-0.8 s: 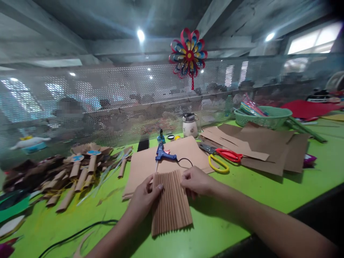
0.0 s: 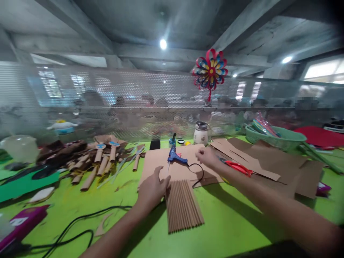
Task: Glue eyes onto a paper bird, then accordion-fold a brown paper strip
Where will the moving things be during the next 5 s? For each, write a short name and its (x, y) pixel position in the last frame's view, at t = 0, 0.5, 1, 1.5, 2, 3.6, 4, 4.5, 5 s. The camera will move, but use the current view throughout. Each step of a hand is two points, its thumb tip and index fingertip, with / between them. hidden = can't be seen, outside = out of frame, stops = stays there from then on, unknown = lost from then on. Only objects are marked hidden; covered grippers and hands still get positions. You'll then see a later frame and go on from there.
yellow thread spool: (188, 143) (188, 143) (187, 140) (192, 150) (191, 162) (228, 141) (192, 171) (186, 184) (199, 160)
left hand: (168, 175)/(163, 168) (169, 180)/(171, 170) (169, 179)/(172, 171) (170, 173)/(172, 173) (181, 181)/(184, 186) unknown

